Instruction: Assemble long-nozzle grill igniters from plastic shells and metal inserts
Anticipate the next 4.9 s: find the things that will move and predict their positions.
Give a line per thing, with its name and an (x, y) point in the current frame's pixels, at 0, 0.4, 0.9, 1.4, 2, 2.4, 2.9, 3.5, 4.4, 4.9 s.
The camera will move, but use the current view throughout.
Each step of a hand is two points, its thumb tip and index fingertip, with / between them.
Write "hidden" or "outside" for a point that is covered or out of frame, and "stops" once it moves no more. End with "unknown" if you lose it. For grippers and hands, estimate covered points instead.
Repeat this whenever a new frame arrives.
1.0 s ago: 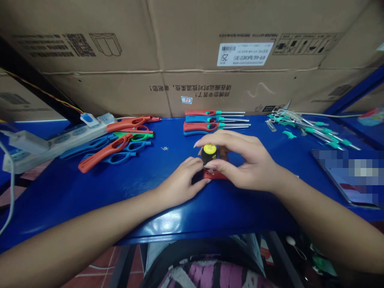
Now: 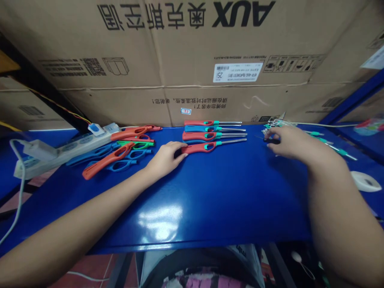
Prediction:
black and yellow screwdriver: (270, 138) (259, 145) hidden hidden hidden hidden hidden (259, 148) stops
red plastic shell half: (108, 162) (108, 162) (108, 162) (108, 162) (108, 162) (98, 169) (143, 171) (198, 173) (202, 166) (201, 167)
red plastic shell half: (108, 160) (108, 160) (108, 160) (108, 160) (108, 160) (98, 167) (144, 169) (198, 172) (202, 164) (212, 185)
left hand: (187, 154)/(189, 148) (187, 152)/(189, 147) (186, 151)/(189, 147) (186, 152)/(189, 144) (184, 151)/(185, 142) (131, 149)/(128, 141) unknown
right hand: (270, 143)/(265, 140) (258, 148)/(254, 142) (238, 145)/(233, 138) (236, 145)/(231, 137) (235, 144)/(233, 141) (235, 141)/(234, 143) (232, 144)/(230, 147) (215, 179)/(216, 179) (216, 169)/(224, 165) (219, 175)/(230, 175)

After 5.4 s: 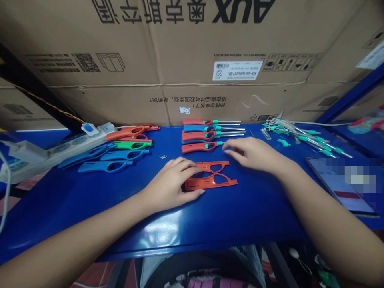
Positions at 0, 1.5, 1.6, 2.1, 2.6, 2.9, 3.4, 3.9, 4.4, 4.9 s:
red plastic shell half: (209, 182) (201, 178) stops
metal nozzle tube with wires: hidden (221, 150) (221, 155) (222, 165) (225, 166) (226, 172) (229, 164) (227, 172) stops
left hand: (202, 190)/(205, 173) (190, 185)/(190, 177) (190, 184)/(190, 176) (189, 182)/(188, 174) (191, 177)/(193, 175) (192, 177)/(194, 175) (187, 171)/(195, 167) (192, 174)/(196, 170) (194, 177)/(200, 172) (196, 178)/(200, 174)
right hand: (228, 153)/(227, 153) (219, 153)/(213, 145) (219, 158)/(212, 151) (218, 169)/(212, 160) (223, 171)/(221, 169) (228, 174)/(222, 175) (227, 167)/(225, 166) (227, 175)/(225, 175) (227, 171)/(224, 174) (228, 171)/(231, 177)

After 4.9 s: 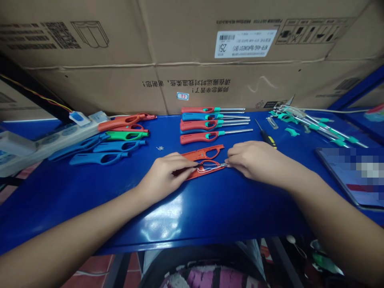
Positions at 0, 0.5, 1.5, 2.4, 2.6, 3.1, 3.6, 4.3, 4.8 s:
left hand: (195, 171)/(200, 166) (192, 169)/(198, 166) (193, 170)/(201, 169) (191, 169)/(201, 166) (192, 170)/(200, 167) (193, 171)/(199, 169) (193, 173)/(198, 171) (193, 188)/(199, 172) (192, 183)/(197, 173)
right hand: (230, 163)/(233, 169) (234, 168)/(231, 173) (230, 174)/(232, 181) (213, 169)/(212, 169) (213, 166)/(214, 169) (211, 172)/(215, 172) (213, 181)/(217, 176) (212, 177)/(216, 173) (213, 180)/(217, 180)

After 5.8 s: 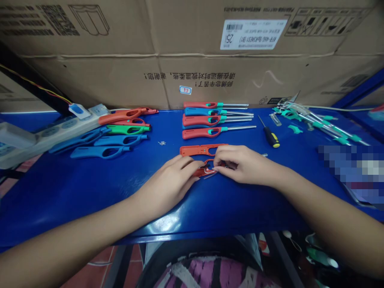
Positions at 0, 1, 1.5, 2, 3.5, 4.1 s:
metal nozzle tube with wires: (229, 166) (227, 169) (230, 167) (233, 169) (248, 170) (246, 169)
teal plastic trigger: (295, 129) (295, 129) (295, 129) (295, 129) (293, 126) (248, 148)
right hand: (216, 168)/(217, 171) (222, 173)/(222, 174) (221, 171)/(224, 172) (224, 173)/(219, 174) (287, 128)/(284, 127) (255, 141)/(251, 143)

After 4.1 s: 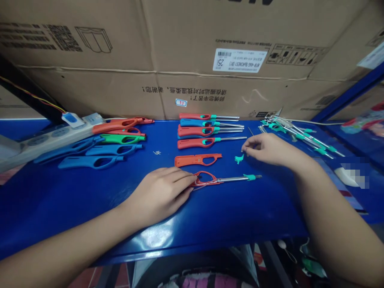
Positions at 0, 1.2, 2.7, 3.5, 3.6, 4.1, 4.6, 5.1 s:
red plastic shell half: (200, 179) (192, 183) (197, 181) (196, 183) stops
metal nozzle tube with wires: (238, 178) (227, 179) (223, 178) (237, 176) (237, 175) (237, 177) (246, 175) (246, 175)
teal plastic trigger: (239, 158) (199, 179) stops
small silvery insert: hidden hidden hidden (264, 131) (264, 131) (252, 120) (203, 174) (192, 167)
left hand: (192, 189)/(198, 182) (193, 189)/(197, 179) (191, 191)/(200, 179) (192, 188)/(203, 176) (192, 188)/(202, 175) (193, 182)/(202, 171) (201, 186)/(207, 175) (195, 177)/(192, 170)
right hand: (246, 151)/(242, 153) (209, 180)/(210, 185) (213, 182)/(209, 177) (275, 136)/(280, 127) (275, 133)/(279, 127) (253, 124)/(255, 129) (201, 184)/(205, 188) (205, 191)/(203, 192)

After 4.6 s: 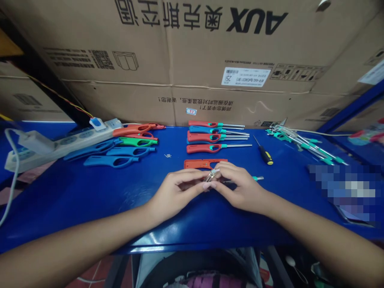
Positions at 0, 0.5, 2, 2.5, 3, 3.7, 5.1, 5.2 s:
small silvery insert: (212, 176) (202, 170) (201, 174) stops
left hand: (210, 186)/(216, 176) (204, 178)/(201, 172) (204, 179)/(201, 176) (204, 180)/(200, 176) (205, 181)/(203, 178) stops
right hand: (211, 184)/(214, 188) (213, 192)/(211, 194) (211, 180)/(210, 175) (212, 175)/(210, 179) (213, 176)/(211, 180) (214, 176)/(213, 181) (212, 173)/(212, 175) (212, 173)/(213, 175)

